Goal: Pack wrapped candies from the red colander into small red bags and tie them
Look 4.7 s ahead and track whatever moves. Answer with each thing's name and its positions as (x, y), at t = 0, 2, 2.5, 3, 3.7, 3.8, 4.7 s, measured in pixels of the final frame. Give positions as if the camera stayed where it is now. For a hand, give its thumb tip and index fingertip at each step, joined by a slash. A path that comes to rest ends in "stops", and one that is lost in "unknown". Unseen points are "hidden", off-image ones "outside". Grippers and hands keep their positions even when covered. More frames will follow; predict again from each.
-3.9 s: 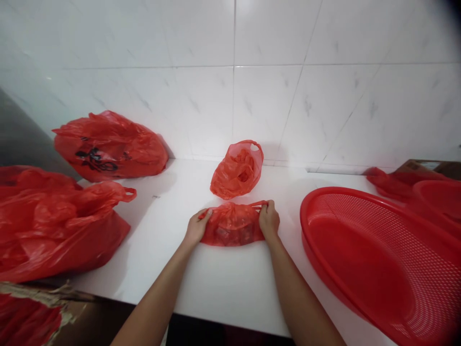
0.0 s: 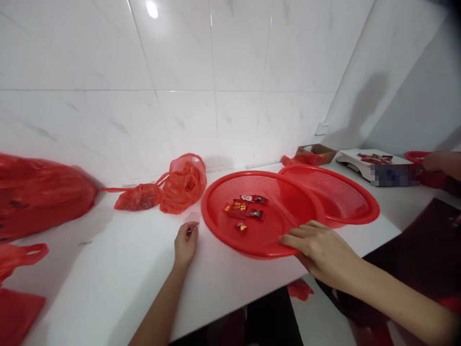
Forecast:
red bag stuffed with spare bags: (183, 185) (183, 185) (178, 187) (188, 201) (179, 198) (211, 185) (211, 185)
red plastic colander: (261, 212) (282, 199) stops
small red plastic bag: hidden hidden hidden hidden (206, 181) (208, 195) (189, 252)
left hand: (197, 225)/(196, 223) (195, 229)/(198, 226) (174, 224)/(158, 212) (185, 230)/(180, 217) (197, 214)/(194, 209) unknown

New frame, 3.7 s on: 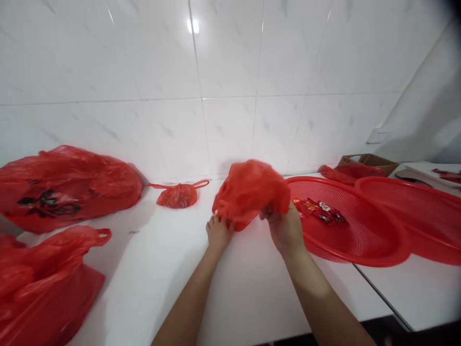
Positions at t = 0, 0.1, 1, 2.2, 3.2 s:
red bag stuffed with spare bags: (225, 204) (254, 193) stops
small red plastic bag: (256, 190) (255, 205) (234, 264) (246, 284) (253, 300)
right hand: (274, 197)/(272, 202) (277, 209)/(276, 216) (286, 249)/(270, 239) (283, 274)/(273, 253) (296, 268)/(278, 263)

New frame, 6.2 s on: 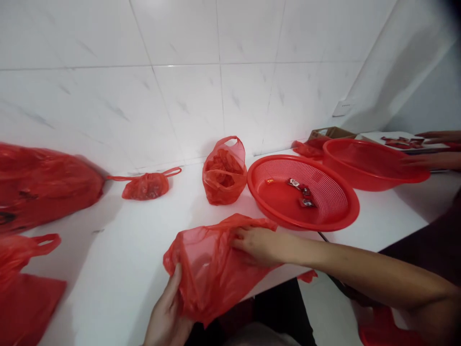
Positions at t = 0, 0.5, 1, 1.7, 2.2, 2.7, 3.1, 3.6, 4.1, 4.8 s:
dark red candy packet with white emblem: (295, 183) (287, 176) (281, 170) (214, 257) stops
small dark wrapped candy: (307, 203) (307, 203) (307, 203) (307, 203) (284, 177) hidden hidden hidden hidden hidden
left hand: (187, 267)/(195, 252) (183, 269)/(191, 250) (183, 262)/(190, 245) (181, 261)/(181, 244) (186, 263)/(182, 245) (179, 264)/(179, 250) (185, 258)/(184, 246) (185, 260)/(187, 250) (187, 264)/(187, 252) (186, 261)/(187, 248)

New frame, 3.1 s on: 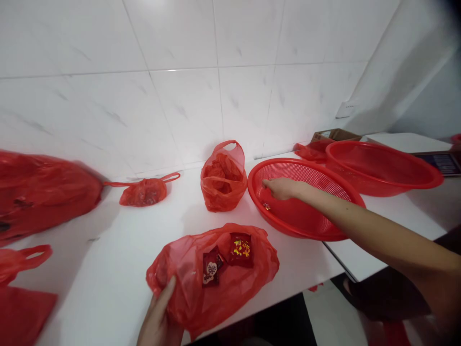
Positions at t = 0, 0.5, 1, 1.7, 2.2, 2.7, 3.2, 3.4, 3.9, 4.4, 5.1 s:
small red plastic bag: (212, 275) (213, 277) (214, 278) (215, 281) (206, 284) (208, 281) outside (152, 331) hidden outside (176, 321)
left hand: (177, 275)/(178, 260) (178, 277)/(181, 264) (180, 281)/(181, 266) (178, 279)/(181, 262) (169, 287)/(171, 267) (146, 299)/(151, 289) (74, 236)/(93, 219) (37, 228)/(68, 227) unknown
right hand: (270, 197)/(263, 194) (272, 214)/(265, 211) (273, 222)/(263, 217) (227, 247)/(226, 238) (227, 247)/(223, 232) (272, 260)/(269, 255) (227, 208)/(231, 195) (228, 187)/(230, 164) (127, 279)/(99, 239) (167, 336)/(150, 327) (184, 246)/(195, 257)

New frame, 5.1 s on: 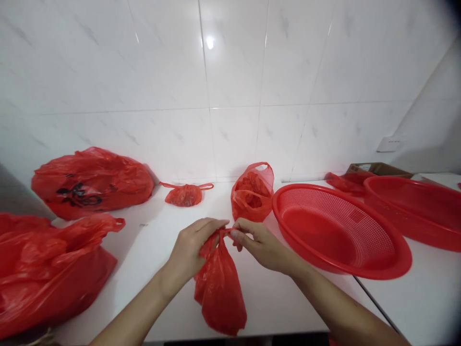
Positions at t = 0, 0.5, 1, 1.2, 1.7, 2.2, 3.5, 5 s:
red plastic colander: (418, 210) (418, 210) (418, 210) (418, 210) (418, 210) (418, 210) hidden outside
small red plastic bag: (220, 286) (215, 264) (219, 258) (220, 250) (218, 246) (218, 240) (177, 209) (173, 210)
left hand: (217, 234)/(229, 223) (185, 250)/(190, 259) (208, 237)/(207, 241) (207, 232)/(208, 232) (198, 222)/(200, 229) (190, 220)/(194, 229) (184, 191)/(182, 186) (225, 226)/(222, 215)
right hand: (231, 232)/(236, 244) (250, 231)/(251, 242) (228, 228)/(229, 234) (231, 221)/(231, 225) (241, 208)/(239, 213) (243, 210)/(247, 215) (236, 213)/(238, 216) (434, 204)/(418, 194)

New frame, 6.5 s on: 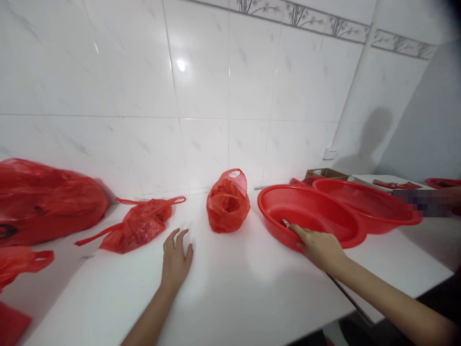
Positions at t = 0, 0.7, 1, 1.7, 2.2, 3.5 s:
red bag stuffed with spare bags: (228, 204) (218, 210) (219, 221) (202, 226) (199, 207) (199, 207)
small empty red plastic bag: hidden hidden (225, 213) (249, 199) (240, 271) (224, 268)
left hand: (190, 243)/(187, 230) (196, 245)/(186, 225) (201, 248)/(191, 227) (190, 248)/(187, 232) (237, 298)/(222, 258) (163, 277)/(162, 267)
right hand: (304, 239)/(290, 224) (191, 234)/(192, 235) (222, 224)/(221, 209) (277, 188)/(274, 184) (255, 230)/(251, 225) (270, 244)/(269, 239)

